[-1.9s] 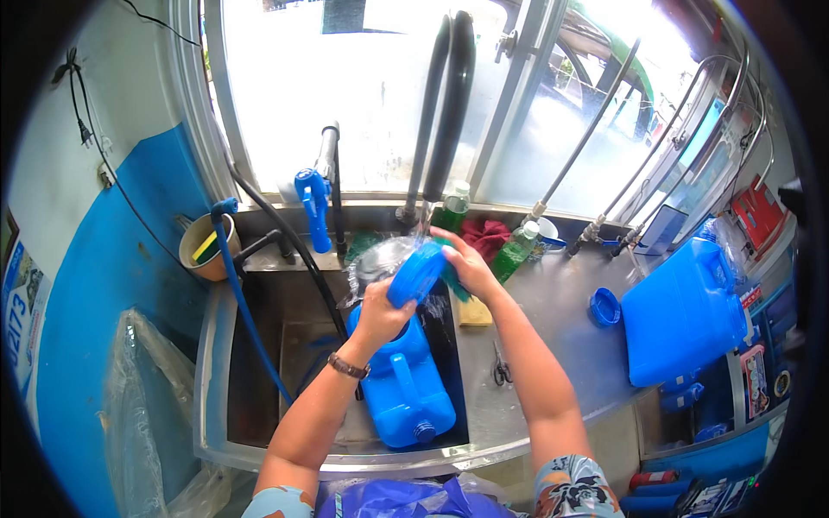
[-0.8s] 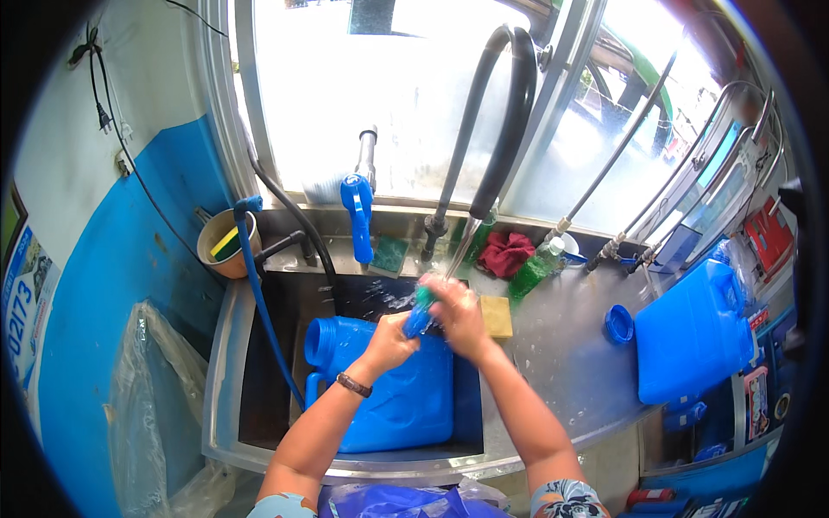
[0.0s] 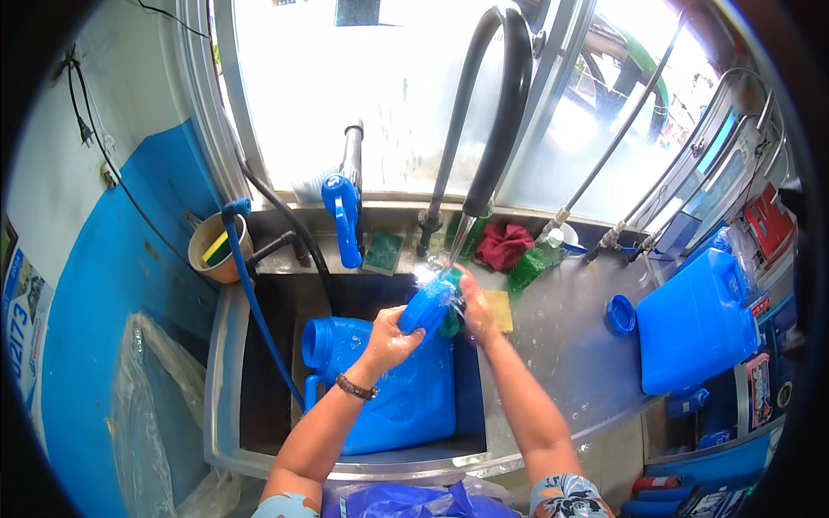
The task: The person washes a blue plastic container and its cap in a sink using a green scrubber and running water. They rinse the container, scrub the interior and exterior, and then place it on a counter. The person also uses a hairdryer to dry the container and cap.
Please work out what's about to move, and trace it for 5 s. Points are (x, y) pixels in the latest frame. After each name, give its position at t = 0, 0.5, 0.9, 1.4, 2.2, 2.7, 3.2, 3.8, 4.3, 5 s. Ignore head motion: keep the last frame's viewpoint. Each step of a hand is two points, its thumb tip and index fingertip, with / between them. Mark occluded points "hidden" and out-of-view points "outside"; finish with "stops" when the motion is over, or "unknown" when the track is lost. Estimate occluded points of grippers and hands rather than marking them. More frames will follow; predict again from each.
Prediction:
large blue screw cap: (426, 308) (417, 290) (395, 288) (398, 308) (404, 321) (419, 321) (458, 318) (586, 295) stops
large darker blue screw cap: (620, 315) (620, 315) (620, 315) (620, 315) (620, 315) (620, 315) (620, 315) (616, 317) (434, 344) (392, 351)
green scrub brush: (451, 304) (425, 340) (420, 325) (408, 309) (409, 344) (475, 320) (543, 359) stops
left hand: (424, 328)/(426, 318) (419, 308)/(419, 294) (397, 280)/(404, 279) (402, 312)/(404, 298) (389, 287)/(418, 291) (392, 292)/(429, 289) (426, 289)/(454, 305) (416, 358)/(421, 352) (418, 337)/(413, 321) (387, 343)/(377, 331)
right hand: (463, 276)/(445, 266) (452, 302)/(425, 294) (410, 325)/(442, 299) (404, 322)/(413, 287) (414, 363)/(410, 334) (468, 336)/(488, 312) (472, 348)/(478, 328) (612, 332)/(616, 327) (447, 328)/(442, 314) (409, 320)/(412, 318)

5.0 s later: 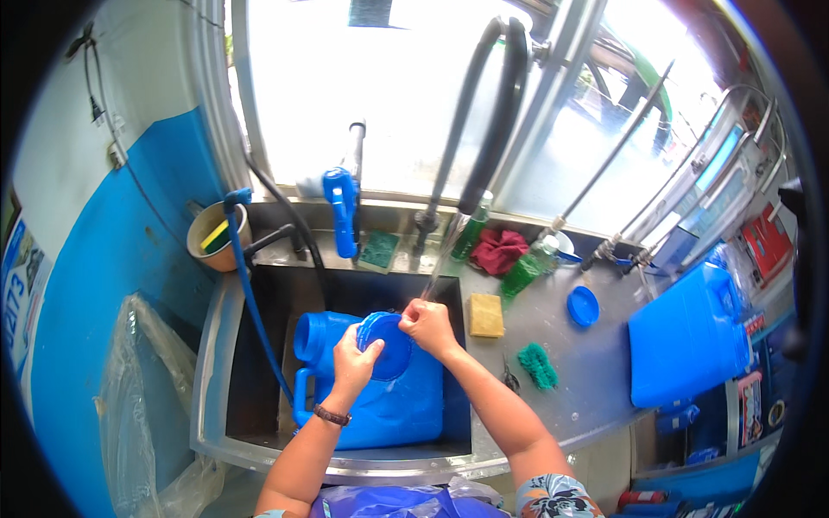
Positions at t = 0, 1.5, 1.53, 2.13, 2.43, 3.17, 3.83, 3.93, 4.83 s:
large darker blue screw cap: (385, 346) (410, 355) (407, 353) (405, 348) (380, 311) (407, 326) (389, 321) (395, 322) (414, 318)
green scrub brush: (536, 366) (536, 366) (536, 366) (536, 366) (536, 366) (536, 366) (403, 321) (420, 306) (456, 292)
left hand: (380, 339)/(372, 326) (405, 352)/(394, 332) (402, 350)/(391, 330) (399, 352)/(395, 329) (381, 326)/(374, 306) (388, 332)/(401, 313) (401, 345)/(406, 328) (398, 346)/(403, 329) (397, 349)/(383, 322)
right hand: (404, 319)/(407, 317) (454, 339)/(458, 339) (467, 347)/(473, 344) (426, 321)/(426, 318) (419, 349)/(420, 349) (501, 369)/(516, 352) (421, 328)/(410, 291) (420, 326)/(404, 290) (447, 320)/(432, 278)

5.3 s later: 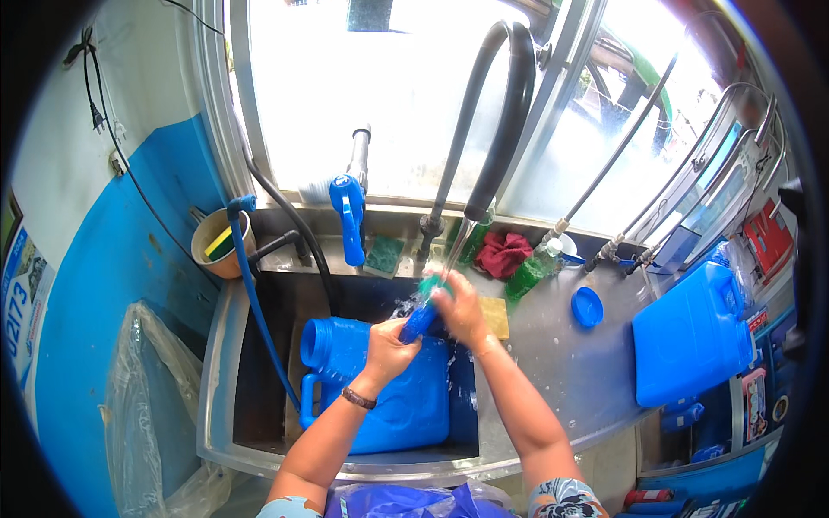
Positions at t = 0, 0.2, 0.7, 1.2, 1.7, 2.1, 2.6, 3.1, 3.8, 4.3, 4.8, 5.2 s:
blue plastic jerrycan: (383, 391) (383, 391) (383, 391) (383, 391) (383, 391) (383, 391) (383, 391) (383, 391) (383, 391) (383, 391) (367, 391) (410, 370)
large darker blue screw cap: (418, 321) (409, 324) (384, 332) (410, 304) (419, 320) (412, 322) (423, 313) (423, 326) (408, 324) (471, 325) (613, 309) (615, 312)
green scrub brush: (430, 290) (406, 322) (397, 333) (408, 356) (442, 313) (440, 331) (432, 352) (446, 294) (422, 346) (509, 350) (596, 305) (485, 282)
left hand: (419, 334)/(419, 325) (413, 336)/(413, 326) (407, 339)/(405, 334) (407, 320)/(404, 316) (416, 337)/(413, 330) (408, 331)/(409, 321) (426, 320)/(426, 310) (412, 302)/(428, 304) (390, 293)/(427, 303) (428, 312)/(455, 323) (310, 390)/(295, 389) (404, 373)/(394, 371)
right hand: (419, 308)/(420, 284) (409, 316)/(407, 294) (399, 323)/(397, 306) (427, 307)/(400, 308) (435, 293)/(418, 293) (440, 291)/(421, 293) (452, 306)/(420, 308) (432, 300)/(462, 276) (417, 350)/(420, 324) (482, 370)/(510, 321) (587, 312)/(614, 290) (474, 304)/(469, 258)

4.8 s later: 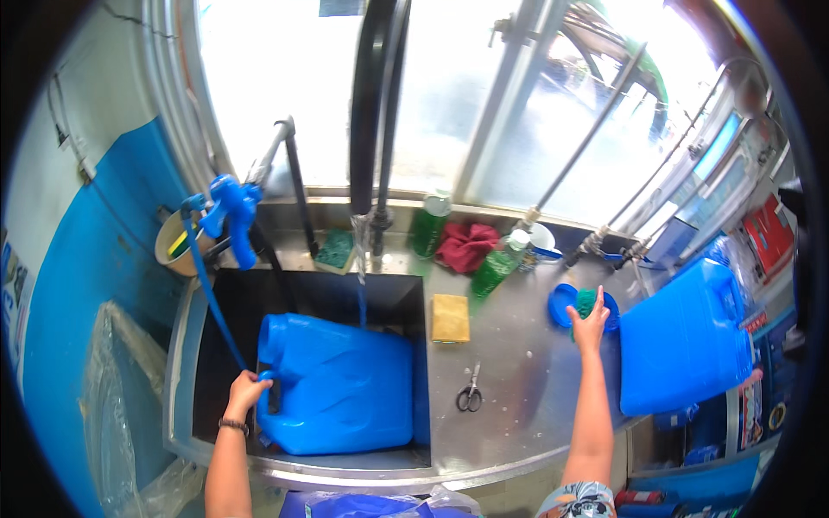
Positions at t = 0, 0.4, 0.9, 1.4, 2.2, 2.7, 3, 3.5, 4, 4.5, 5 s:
blue plastic jerrycan: (337, 386) (366, 370) (342, 374) (338, 370) (304, 351) (305, 357) (306, 359) (300, 360) stops
green scrub brush: (584, 307) (404, 285) (352, 349) (353, 304) (475, 369) stops
green dish soap bottle: (499, 264) (499, 264) (499, 264) (499, 264) (499, 264) (457, 254) (400, 253) (402, 256) (504, 270) stops
yellow sponge: (451, 317) (451, 317) (451, 317) (451, 317) (451, 317) (451, 317) (451, 317) (451, 317) (451, 317) (406, 246) (388, 247)
pale yellow sponge with green scouring side: (334, 251) (334, 251) (334, 251) (334, 251) (334, 251) (334, 251) (334, 251) (334, 251) (334, 251) (334, 251) (316, 300)
left hand: (277, 383)/(264, 381) (354, 374)/(347, 370) (351, 385)/(330, 368) (350, 366)/(322, 356) (296, 333)/(285, 338) (294, 343)/(285, 345) (300, 349)/(290, 350) (285, 349)/(280, 351) stops
right hand: (575, 313)/(606, 291) (420, 306)/(412, 253) (381, 339)/(350, 344) (392, 316)/(370, 303) (484, 336)/(516, 302) (471, 267)/(480, 245) (408, 251)/(409, 239) (410, 267)/(420, 248) (483, 287)/(519, 276) (416, 258)/(423, 235) (348, 271)/(349, 253)

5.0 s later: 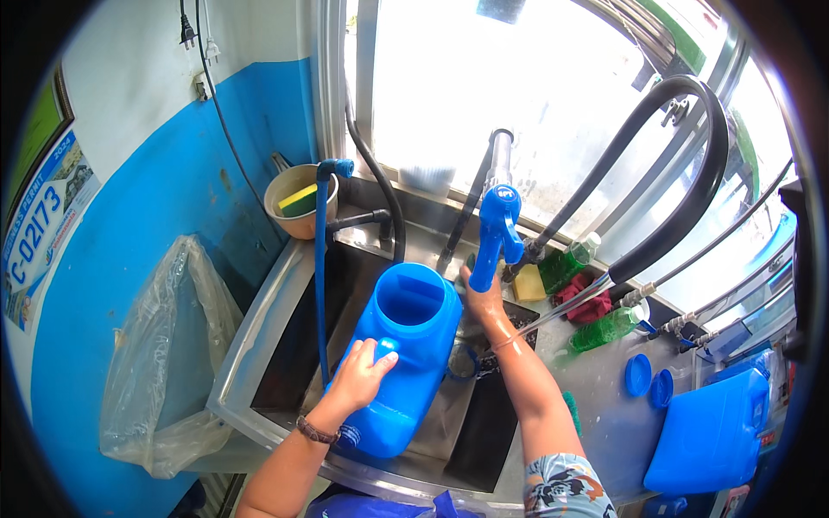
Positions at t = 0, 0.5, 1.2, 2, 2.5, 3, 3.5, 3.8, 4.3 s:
blue plastic jerrycan: (395, 363) (404, 352) (417, 353) (389, 344) (389, 348) (393, 347) (374, 347) (362, 351) (363, 403)
pale yellow sponge with green scouring side: (449, 320) (420, 375) (357, 324) (398, 381) (393, 381) (419, 351) (387, 349) (379, 375) (435, 373)
left hand: (393, 355)/(380, 354) (399, 336)/(385, 334) (415, 339)/(396, 322) (371, 324)/(356, 316) (375, 325)/(360, 314) (381, 326)/(366, 318) (340, 322)/(332, 326) (332, 333)/(323, 331) (348, 434)/(331, 407)
right hand: (459, 285)/(464, 268) (406, 404)/(388, 383) (371, 365)/(359, 340) (401, 391)/(394, 375) (398, 391)/(386, 382) (383, 381)/(379, 364) (389, 370)/(393, 358) (381, 376)/(388, 373) (432, 360)/(427, 366)

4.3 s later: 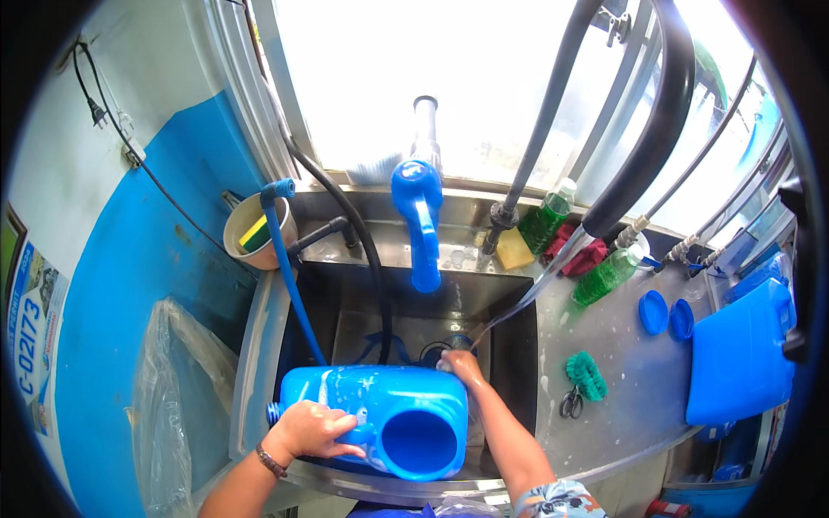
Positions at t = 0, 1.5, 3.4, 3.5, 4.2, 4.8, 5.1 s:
blue plastic jerrycan: (373, 417) (355, 377) (386, 389) (389, 388) (417, 377) stops
pale yellow sponge with green scouring side: (446, 364) (409, 301) (452, 415) (454, 414) (564, 323) stops
small blue spout cap: (275, 413) (275, 413) (275, 413) (275, 413) (380, 383) (477, 345) (513, 347)
left hand: (366, 451)/(343, 428) (331, 330)/(321, 337) (408, 376)/(390, 358) (419, 369)/(399, 353) (463, 351)/(444, 340) (453, 355)/(436, 342) (462, 360)/(444, 346)
right hand: (441, 350)/(438, 358) (416, 322)/(413, 313) (457, 383)/(440, 401) (454, 385)/(436, 405) (473, 303)/(491, 303) (482, 307)/(488, 300) (507, 281)/(499, 269)

